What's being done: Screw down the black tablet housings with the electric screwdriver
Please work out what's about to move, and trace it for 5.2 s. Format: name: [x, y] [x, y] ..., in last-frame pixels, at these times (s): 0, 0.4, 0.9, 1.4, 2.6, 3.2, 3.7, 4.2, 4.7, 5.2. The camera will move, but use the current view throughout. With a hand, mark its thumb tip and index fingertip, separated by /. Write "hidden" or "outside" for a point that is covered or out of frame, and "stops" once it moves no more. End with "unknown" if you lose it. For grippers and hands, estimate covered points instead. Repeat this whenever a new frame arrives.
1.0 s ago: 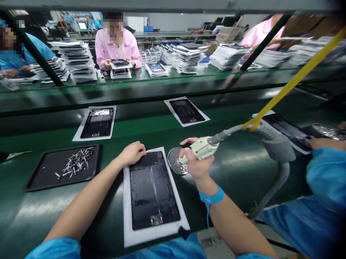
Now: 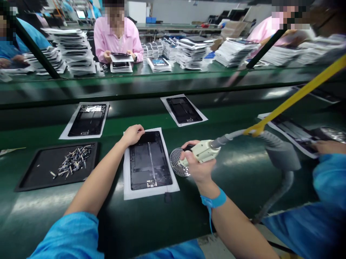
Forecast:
cream electric screwdriver: [203, 152] [211, 155] [171, 172] [167, 172] [200, 155] [217, 147] [207, 146] stops
black tablet housing on white foam sheet: [149, 160] [115, 166] [76, 175] [85, 169] [85, 131] stops
black tablet housing on white foam sheet: [184, 110] [184, 110] [184, 110] [184, 110] [171, 108] [166, 155] [153, 210] [150, 205] [151, 203] [151, 203]
left hand: [143, 132]/[143, 134] [144, 132]/[145, 134] [145, 132]/[146, 134] [145, 133]/[146, 136] [171, 124]/[170, 125] [149, 168]/[149, 168] [152, 227]/[149, 225] [145, 159]/[142, 161] [122, 160]/[123, 161] [53, 181]/[56, 182]
right hand: [184, 151]/[188, 147] [189, 152]/[193, 147] [155, 175]/[157, 162] [152, 175]/[154, 164] [183, 153]/[184, 149] [200, 142]/[201, 138] [191, 144]/[193, 140] [188, 144]/[191, 141] [188, 146]/[190, 146] [186, 147]/[187, 150]

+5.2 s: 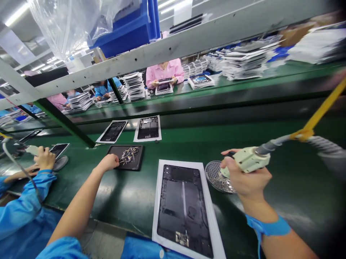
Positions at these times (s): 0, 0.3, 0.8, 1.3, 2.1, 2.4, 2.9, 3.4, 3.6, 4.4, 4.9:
cream electric screwdriver: [249, 160] [251, 158] [248, 160] [249, 159] [236, 163] [236, 162] [237, 162] [172, 151] [170, 151] [201, 148] [240, 164]
black tablet housing on white foam sheet: [183, 207] [183, 207] [183, 207] [183, 207] [183, 207] [183, 207] [183, 207] [184, 211] [184, 210] [183, 204] [181, 167]
left hand: [117, 165]/[118, 166] [115, 153]/[115, 153] [163, 160]/[164, 163] [164, 168]/[163, 172] [165, 164]/[166, 167] [165, 164]/[166, 167] [165, 165]/[166, 168] [167, 165]/[168, 168] [167, 165]/[167, 168] [169, 165]/[169, 163] [180, 142]/[180, 144]
right hand: [224, 157]/[226, 160] [225, 157]/[227, 156] [223, 156]/[226, 154] [224, 157]/[227, 155] [216, 162]/[220, 158] [215, 162]/[218, 158] [218, 160]/[222, 157] [160, 154]/[162, 150] [159, 154]/[163, 150] [183, 149]/[188, 145] [218, 162]/[222, 158]

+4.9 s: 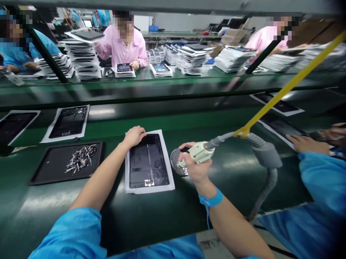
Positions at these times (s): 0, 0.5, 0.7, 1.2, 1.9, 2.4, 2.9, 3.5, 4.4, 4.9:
cream electric screwdriver: [200, 153] [199, 152] [203, 153] [164, 163] [195, 153] [195, 149] [194, 145] [185, 137] stops
black tablet housing on white foam sheet: [148, 161] [149, 157] [148, 157] [144, 156] [142, 135] [138, 113] [116, 115] stops
left hand: [145, 134]/[144, 136] [145, 132]/[145, 134] [146, 132]/[146, 134] [147, 132]/[147, 134] [139, 116]/[140, 116] [151, 114]/[150, 114] [159, 167]/[157, 166] [155, 158]/[157, 160] [145, 155]/[148, 157] [146, 150]/[149, 154]
right hand: [182, 153]/[185, 148] [181, 152]/[185, 148] [184, 153]/[189, 148] [151, 167]/[153, 158] [182, 157]/[185, 147] [181, 153]/[182, 146] [178, 147]/[185, 139] [172, 175]/[168, 162] [136, 148]/[134, 148] [144, 143]/[137, 147]

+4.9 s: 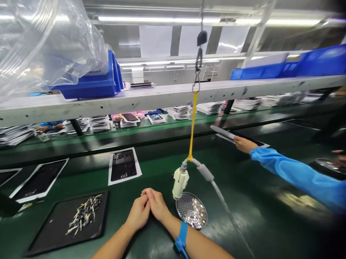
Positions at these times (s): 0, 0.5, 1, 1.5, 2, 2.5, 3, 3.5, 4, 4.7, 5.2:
round metal screw dish: [191, 211] [191, 211] [191, 211] [190, 209] [204, 225] [207, 230] [212, 233] [208, 226] [205, 223] [213, 238] [206, 238]
left hand: [151, 198]/[155, 202] [149, 198]/[153, 196] [145, 190]/[147, 194] [147, 192]/[149, 196] [150, 193]/[152, 199] [149, 194]/[151, 199] [150, 194]/[151, 199] [150, 194]/[151, 199] [150, 194]/[151, 200] [152, 190]/[152, 193] [196, 166]/[194, 163]
right hand: [149, 189]/[142, 194] [137, 209]/[134, 198] [143, 217]/[138, 215] [183, 220]/[192, 195] [202, 244]/[204, 214] [211, 248]/[211, 215] [212, 250]/[208, 214] [208, 252]/[208, 215] [209, 248]/[208, 213] [212, 255]/[211, 217] outside/[205, 223]

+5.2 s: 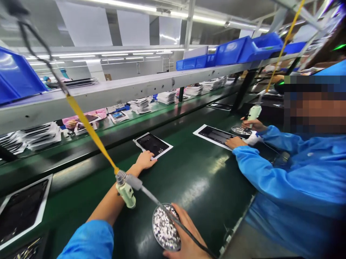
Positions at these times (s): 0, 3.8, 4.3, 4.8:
black tablet housing on white foam sheet: [153, 145] hidden hidden outside
left hand: [155, 161]/[154, 158] outside outside outside

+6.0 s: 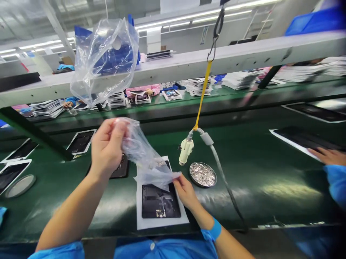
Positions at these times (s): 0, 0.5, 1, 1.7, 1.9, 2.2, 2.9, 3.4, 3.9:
clear zip bag with screws: [138, 147] hidden hidden [158, 174] [163, 177] [165, 174] [170, 173] [184, 191] [199, 185]
translucent plastic bag: [157, 176] [146, 183] [112, 189] stops
right hand: [173, 179]/[170, 179] [162, 170]/[161, 172] [130, 177]/[131, 170] [164, 179]/[163, 167] [171, 169]/[170, 165] [181, 167]/[193, 169] [203, 159]/[204, 156] [174, 227]/[175, 206] [225, 208]/[211, 206]

